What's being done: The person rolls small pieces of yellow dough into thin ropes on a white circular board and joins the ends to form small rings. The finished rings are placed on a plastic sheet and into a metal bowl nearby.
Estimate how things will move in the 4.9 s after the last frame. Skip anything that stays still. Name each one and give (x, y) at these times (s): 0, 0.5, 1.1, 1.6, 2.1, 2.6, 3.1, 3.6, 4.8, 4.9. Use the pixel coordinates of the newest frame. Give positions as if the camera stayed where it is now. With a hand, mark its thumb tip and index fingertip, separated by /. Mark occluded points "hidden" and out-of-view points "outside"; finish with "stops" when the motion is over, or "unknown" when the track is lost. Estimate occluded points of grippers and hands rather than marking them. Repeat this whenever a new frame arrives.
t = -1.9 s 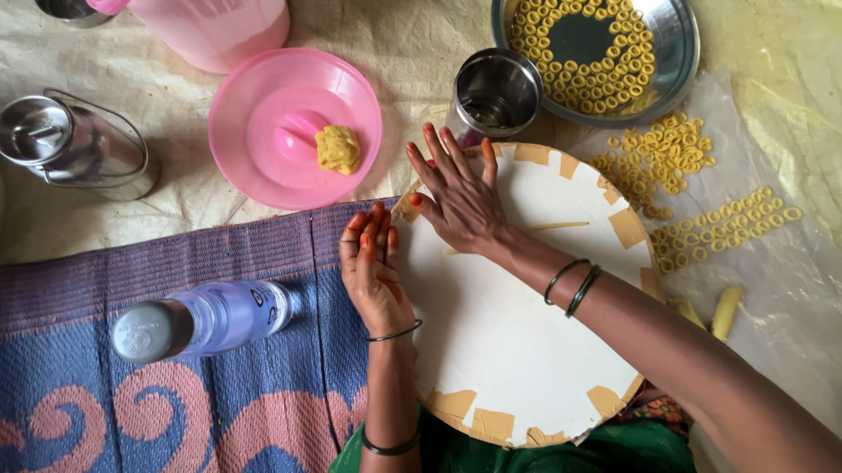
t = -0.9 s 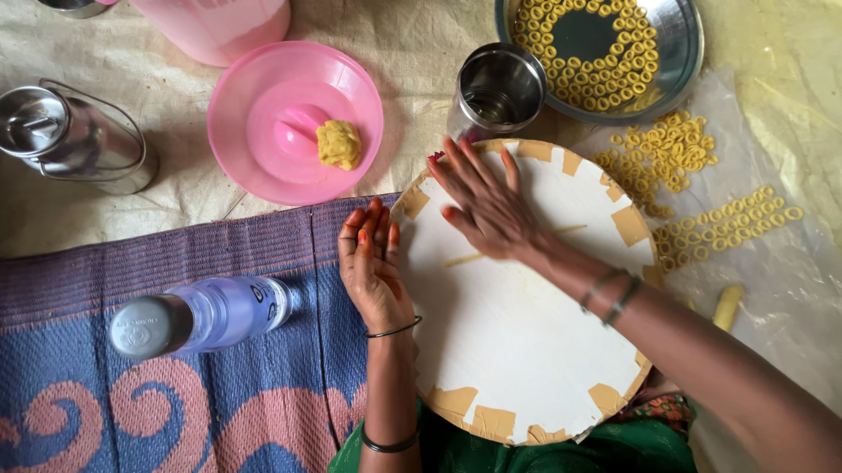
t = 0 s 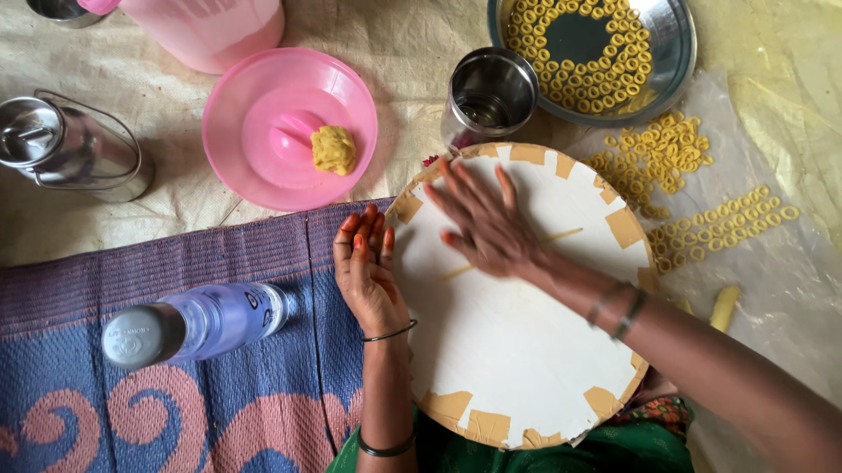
thin yellow dough rope: (512, 254) (517, 262) (528, 286) (505, 238) (518, 286) (500, 244) (515, 276) (514, 266) (517, 276) (509, 264)
right hand: (442, 237)/(430, 182) (450, 276)/(437, 217) (460, 340)/(446, 273) (395, 216)/(393, 159) (432, 344)/(419, 278) (428, 207)/(424, 155) (466, 288)/(453, 232) (471, 264)/(460, 208) (482, 271)/(467, 213) (464, 243)/(452, 186)

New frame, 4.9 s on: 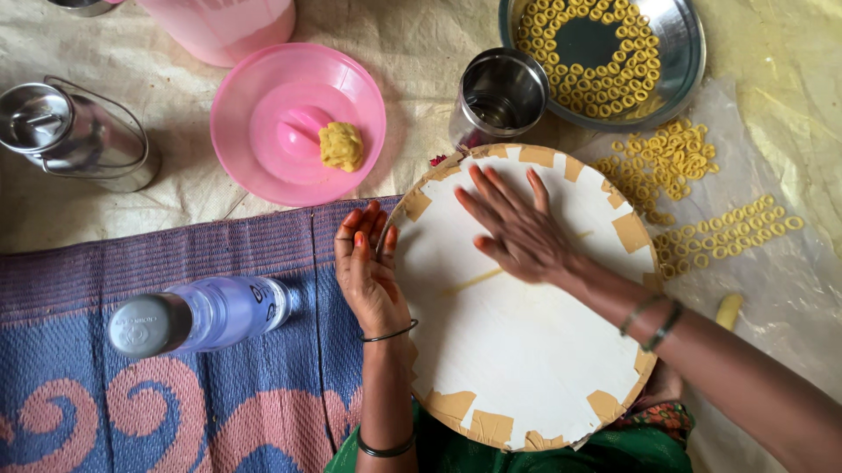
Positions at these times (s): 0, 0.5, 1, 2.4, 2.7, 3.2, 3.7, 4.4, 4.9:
thin yellow dough rope: (516, 267) (537, 283) (512, 243) (524, 281) (504, 245) (521, 289) (508, 245) (504, 240) (517, 294)
right hand: (471, 244)/(461, 187) (451, 333)/(435, 268) (398, 234)/(397, 173) (453, 319)/(441, 256) (431, 209)/(424, 152) (484, 299)/(471, 241) (403, 256)/(398, 197) (404, 226)/(400, 170) (504, 295)/(492, 239)

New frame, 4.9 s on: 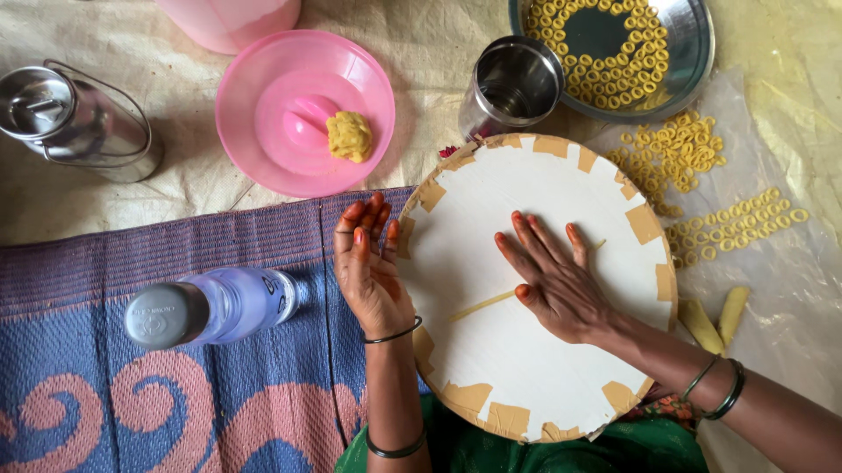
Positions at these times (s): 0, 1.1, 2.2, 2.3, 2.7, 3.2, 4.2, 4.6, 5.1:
thin yellow dough rope: (526, 288) (518, 250) (516, 263) (522, 280) (517, 243) (530, 285) (524, 259) (524, 247) (529, 245)
left hand: (359, 234)/(359, 207) (356, 234)/(355, 208) (338, 240)/(338, 213) (338, 240)/(336, 213) (334, 241)/(333, 213) (336, 238)/(334, 212) (341, 237)/(339, 211) stops
right hand: (513, 289)/(500, 233) (490, 216)/(482, 165) (404, 299)/(392, 238) (417, 339)/(402, 274) (404, 237)/(392, 177) (494, 293)/(481, 236) (498, 229)/(486, 175) (523, 202)/(515, 151) (523, 195)/(516, 140)

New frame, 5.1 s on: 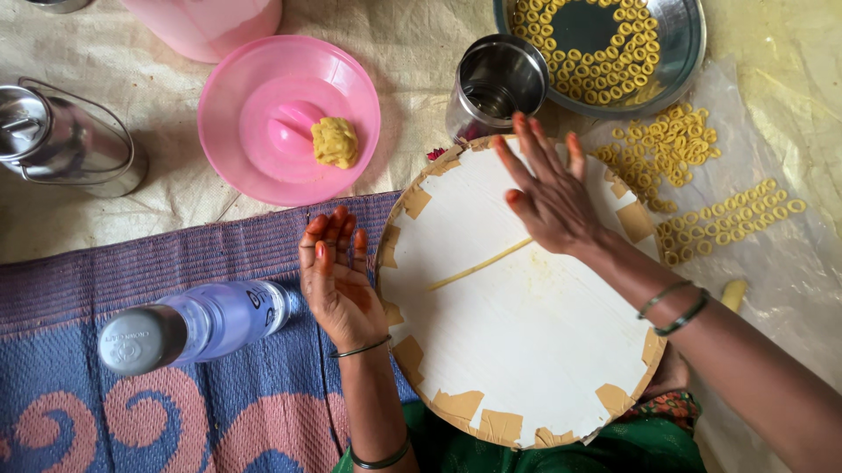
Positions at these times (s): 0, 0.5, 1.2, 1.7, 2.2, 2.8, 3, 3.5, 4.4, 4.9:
thin yellow dough rope: (514, 247) (518, 272) (517, 266) (514, 250) (514, 243) (512, 239) (516, 258) (511, 244) (522, 266) (519, 252)
right hand: (506, 196)/(498, 140) (481, 247)/(469, 191) (483, 235)/(470, 177) (436, 240)/(422, 184) (404, 239)/(387, 179) (384, 243)/(366, 183) (395, 289)/(375, 231) (439, 189)/(427, 133) (496, 234)/(484, 179) (483, 253)/(475, 224)

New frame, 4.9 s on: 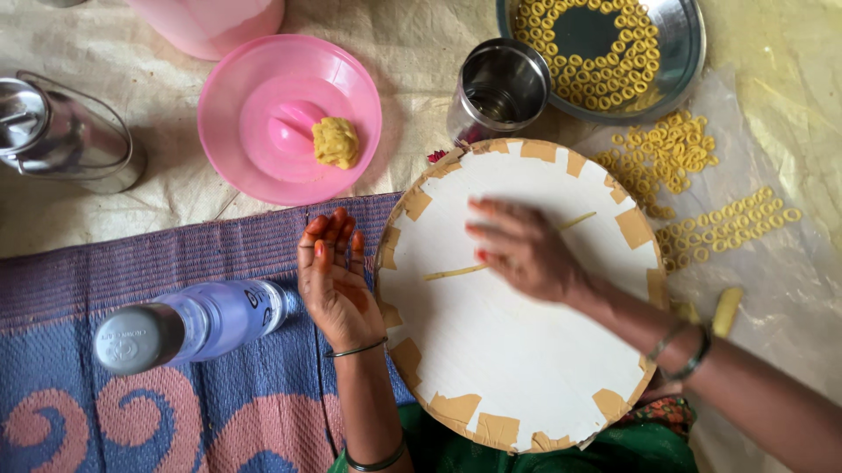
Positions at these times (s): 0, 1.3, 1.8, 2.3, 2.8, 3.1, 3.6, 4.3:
thin yellow dough rope: (513, 255) (497, 248) (486, 248) (503, 277) (510, 289) (516, 277) (501, 283) (494, 286)
small yellow dough ring: hidden hidden hidden hidden (484, 260) (485, 257) (450, 228) (444, 232)
left hand: (320, 244)/(319, 221) (473, 263)/(483, 266) (464, 246)/(478, 243) (485, 261)/(486, 237) (479, 279)/(485, 260) (480, 274)/(479, 258) (440, 242)/(457, 238) (436, 248)/(450, 236)
right hand: (477, 256)/(469, 227) (515, 242)/(496, 238) (495, 263)/(483, 251) (497, 266)/(486, 276) (499, 279)/(494, 293) (497, 279)/(491, 281) (480, 285)/(470, 263) (485, 284)/(471, 266)

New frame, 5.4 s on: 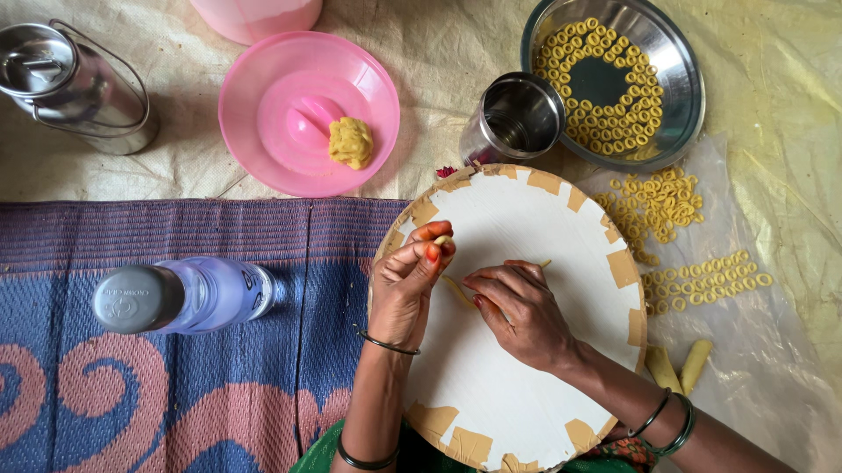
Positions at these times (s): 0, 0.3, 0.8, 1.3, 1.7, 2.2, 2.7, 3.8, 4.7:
thin yellow dough rope: (489, 304) (490, 304) (490, 304) (492, 305) (498, 305) (498, 305) (498, 305) (497, 291) (530, 260)
small yellow dough ring: (443, 242) (443, 246) (434, 237) (432, 237) (473, 247) (485, 258) (480, 258) (486, 222) (486, 222)
left hand: (436, 249)/(447, 246) (437, 253)/(445, 256) (435, 248)/(442, 226) (426, 248)/(434, 245) (468, 261)/(470, 245) (483, 273)/(483, 258) (483, 277)/(484, 261) (445, 261)/(455, 245) (500, 291)/(494, 283)
right hand: (479, 301)/(467, 282) (480, 301)/(468, 282) (481, 302)/(468, 282) (480, 299)/(469, 281) (500, 253)/(480, 233) (502, 261)/(477, 243) (497, 259)/(479, 250) (498, 300)/(495, 289) (544, 258)/(530, 252)

